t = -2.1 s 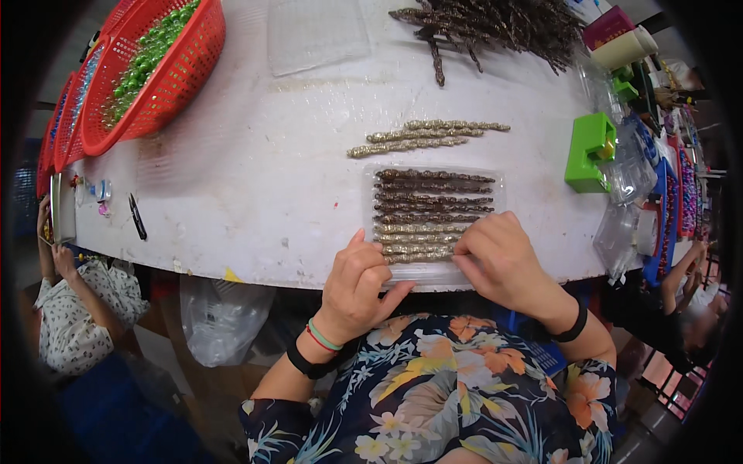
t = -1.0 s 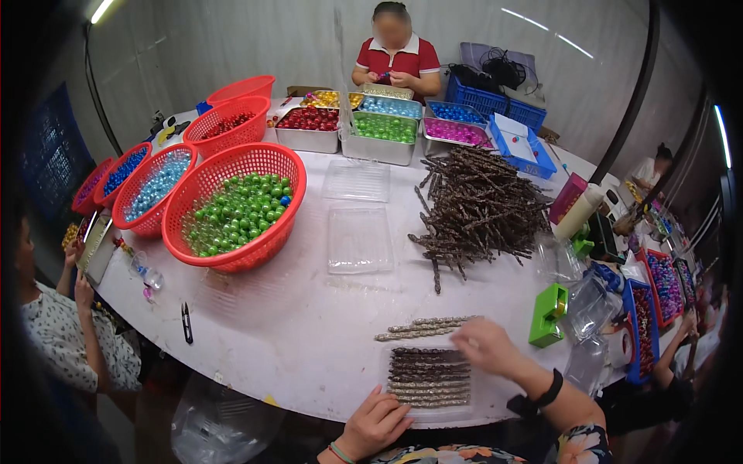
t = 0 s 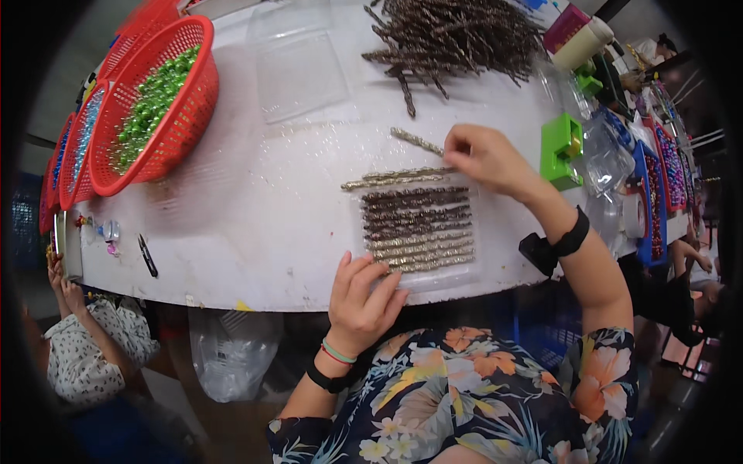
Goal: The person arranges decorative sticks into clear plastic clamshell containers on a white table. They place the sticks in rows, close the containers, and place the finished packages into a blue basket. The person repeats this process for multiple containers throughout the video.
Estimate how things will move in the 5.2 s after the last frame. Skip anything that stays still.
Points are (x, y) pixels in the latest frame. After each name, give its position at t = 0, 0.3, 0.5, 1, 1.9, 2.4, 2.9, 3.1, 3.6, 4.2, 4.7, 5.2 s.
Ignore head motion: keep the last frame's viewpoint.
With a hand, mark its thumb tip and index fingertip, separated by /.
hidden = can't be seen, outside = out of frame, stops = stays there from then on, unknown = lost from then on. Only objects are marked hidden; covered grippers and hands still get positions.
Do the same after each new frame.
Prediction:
gold twisted stick: (409, 174) (409, 174) (412, 172) (432, 149) (424, 280) (428, 279) (428, 279) (428, 279) (428, 279) hidden hidden hidden
gold twisted stick: (427, 146) (433, 149) (430, 152) (430, 152) (430, 152) (430, 152) (427, 172) (425, 171) (419, 254) hidden hidden hidden
left hand: (398, 290)/(398, 276) (398, 291)/(398, 277) (397, 290)/(397, 277) (400, 292)/(395, 274) (397, 291)/(393, 272) (394, 293)/(392, 275) (384, 297)/(377, 269) (385, 295)/(377, 271) (390, 292)/(372, 267) (390, 290)/(383, 276) (388, 288)/(388, 283) (388, 291)/(387, 286)
right hand: (453, 162)/(456, 155) (480, 177)/(476, 171) (464, 168)/(461, 161) (484, 179)/(487, 175) (470, 272)/(474, 266) (464, 191)/(467, 185) (480, 182)/(479, 174) (472, 174)/(469, 166) (483, 250)/(486, 241) (457, 275)/(462, 268) (453, 271)/(454, 268) (440, 179)/(440, 171)

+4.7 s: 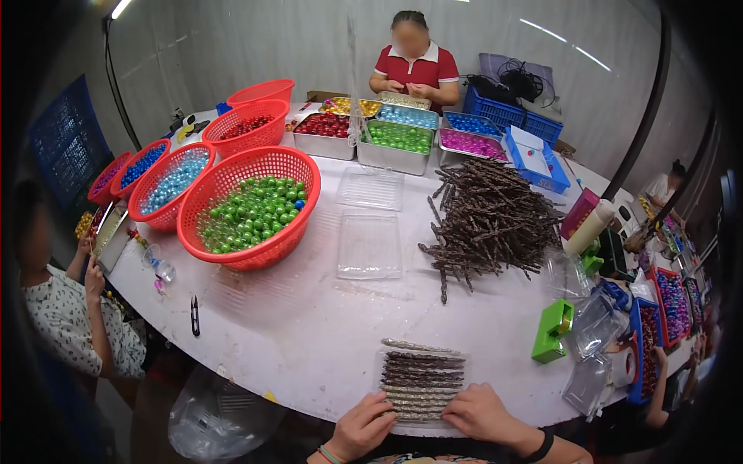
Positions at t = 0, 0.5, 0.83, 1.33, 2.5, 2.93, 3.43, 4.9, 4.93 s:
gold twisted stick: (421, 347) (421, 347) (415, 347) (428, 352) (411, 415) hidden hidden hidden hidden
clear plastic lid: (587, 384) (587, 384) (587, 384) (587, 384) (587, 384) (587, 384) (588, 380) (529, 339) (519, 338)
left hand: (392, 420)/(394, 415) (392, 422)/(393, 417) (393, 425)/(392, 420) (394, 424)/(391, 418) (387, 422)/(393, 409) (378, 420)/(384, 407) (382, 420)/(382, 404) (412, 424)/(416, 395) (418, 427)/(417, 392)
right hand: (447, 418)/(449, 415) (453, 348)/(453, 343) (432, 351)/(437, 342) (454, 360)/(458, 357) (432, 415)/(438, 412) (512, 397)/(507, 397) (572, 401)/(578, 400) (572, 378)/(577, 348) (560, 381)/(565, 351)

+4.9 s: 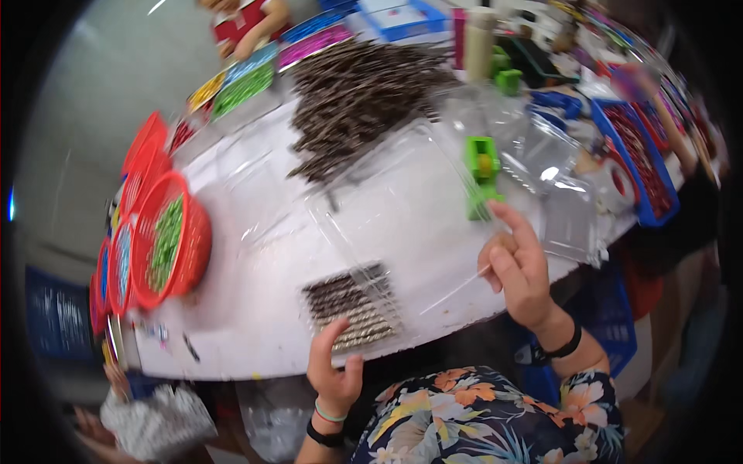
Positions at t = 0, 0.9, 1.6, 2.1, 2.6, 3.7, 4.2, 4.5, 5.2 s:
clear plastic lid: (401, 220) (312, 387) (317, 298) hidden hidden hidden hidden hidden hidden
left hand: (357, 355)/(334, 322) (313, 382)/(304, 375) (335, 304)/(331, 300) (346, 357)/(349, 353) outside (333, 390)/(341, 399) (359, 380)/(359, 380) (368, 366)/(364, 368) (378, 374)/(378, 374)
right hand: (495, 251)/(488, 206) (423, 312)/(406, 307) (430, 299)/(410, 292) (433, 303)/(414, 293) (437, 315)/(420, 304) (422, 342)/(408, 338) (344, 370)/(330, 376) (317, 364)/(300, 350) (354, 360)/(322, 343)

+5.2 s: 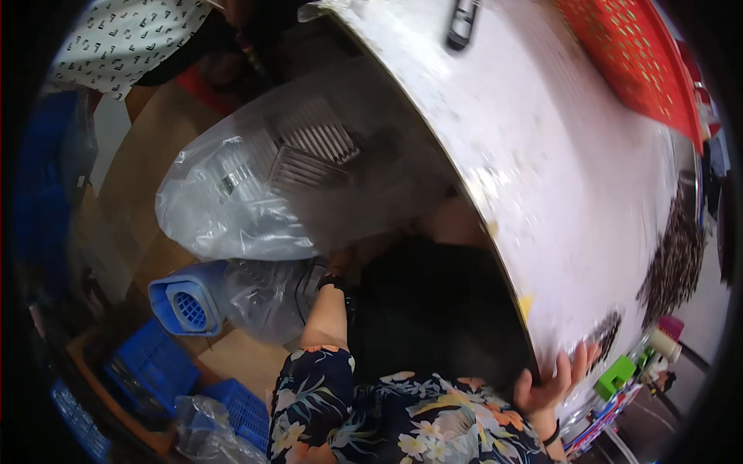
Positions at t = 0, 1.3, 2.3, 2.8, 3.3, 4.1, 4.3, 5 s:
clear plastic lid: hidden hidden (554, 99) (612, 409) (605, 447) (648, 398) (648, 387) (636, 359)
clear plastic lid: hidden hidden (501, 69) (597, 133) stops
left hand: (350, 249)/(348, 247) (352, 241)/(348, 236) (457, 64)/(457, 30) (604, 430)/(633, 387) outside/(637, 422) (598, 401)/(628, 423) (598, 396)/(621, 417) (588, 391)/(605, 404)
right hand: (529, 372)/(562, 352) (513, 369)/(516, 352) (543, 400)/(561, 403) (580, 429)/(594, 405) (595, 426)/(607, 410) (644, 419)/(639, 421) (642, 410)/(638, 412) (633, 410)/(625, 412)

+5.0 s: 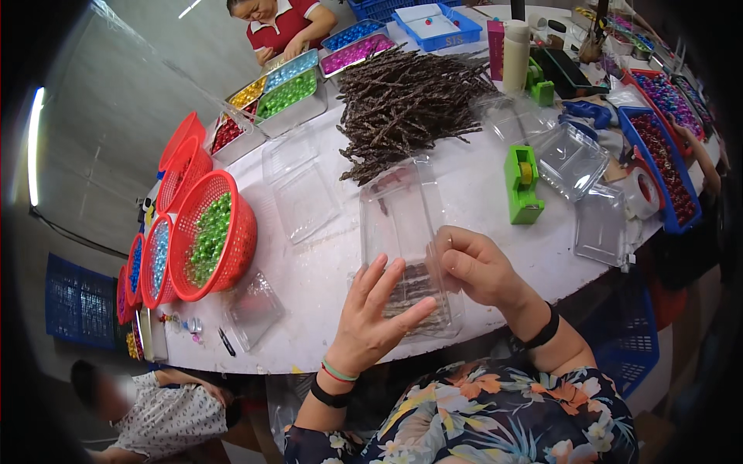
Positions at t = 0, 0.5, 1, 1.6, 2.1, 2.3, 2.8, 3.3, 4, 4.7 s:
clear plastic lid: (395, 249) (374, 243) (317, 270) (333, 269) (376, 262) (399, 291) (402, 301) (404, 301) (407, 302) (399, 285)
clear plastic lid: (425, 238) (394, 228) (507, 124) (500, 108) stops
left hand: (415, 318)/(432, 301) (362, 304)/(356, 249) (286, 284)/(276, 267) (289, 296)/(284, 265) (297, 301)/(275, 277) (335, 319)/(311, 291) (398, 353)/(379, 314) (371, 306)/(365, 276) (413, 309)/(405, 266) (399, 294)/(379, 253)
right hand: (439, 258)/(442, 273) (388, 317)/(400, 319) (555, 110)/(550, 119) (456, 257)/(440, 252) (448, 260)/(427, 240) (464, 280)/(435, 269) (463, 305)/(429, 295) (457, 311)/(434, 299) (448, 321)/(435, 292) (432, 290)/(426, 279)

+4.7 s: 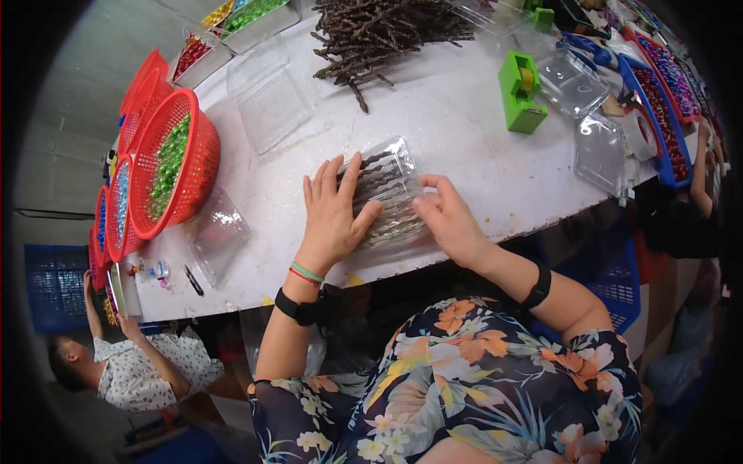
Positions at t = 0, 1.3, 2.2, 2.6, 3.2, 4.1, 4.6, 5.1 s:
clear plastic tray of sticks: (378, 195) (512, 176) (520, 173) (522, 175) (515, 223) (521, 248) (526, 187) (554, 162)
clear plastic lid: (378, 193) (508, 177) (516, 174) (517, 177) (511, 225) (517, 249) (516, 190) (546, 162)
left hand: (378, 205)/(355, 157) (498, 148)/(495, 132) (501, 142)/(498, 123) (499, 143)/(499, 126) (493, 195)/(487, 169) (499, 236)/(508, 181) (501, 160)/(476, 107) (526, 168)/(496, 116)
right hand: (418, 197)/(410, 186) (539, 225)/(533, 235) (518, 205)/(519, 178) (550, 143)/(526, 141) (522, 122)/(503, 126) (521, 214)/(512, 209) (617, 155)/(530, 144) (568, 201)/(551, 178)

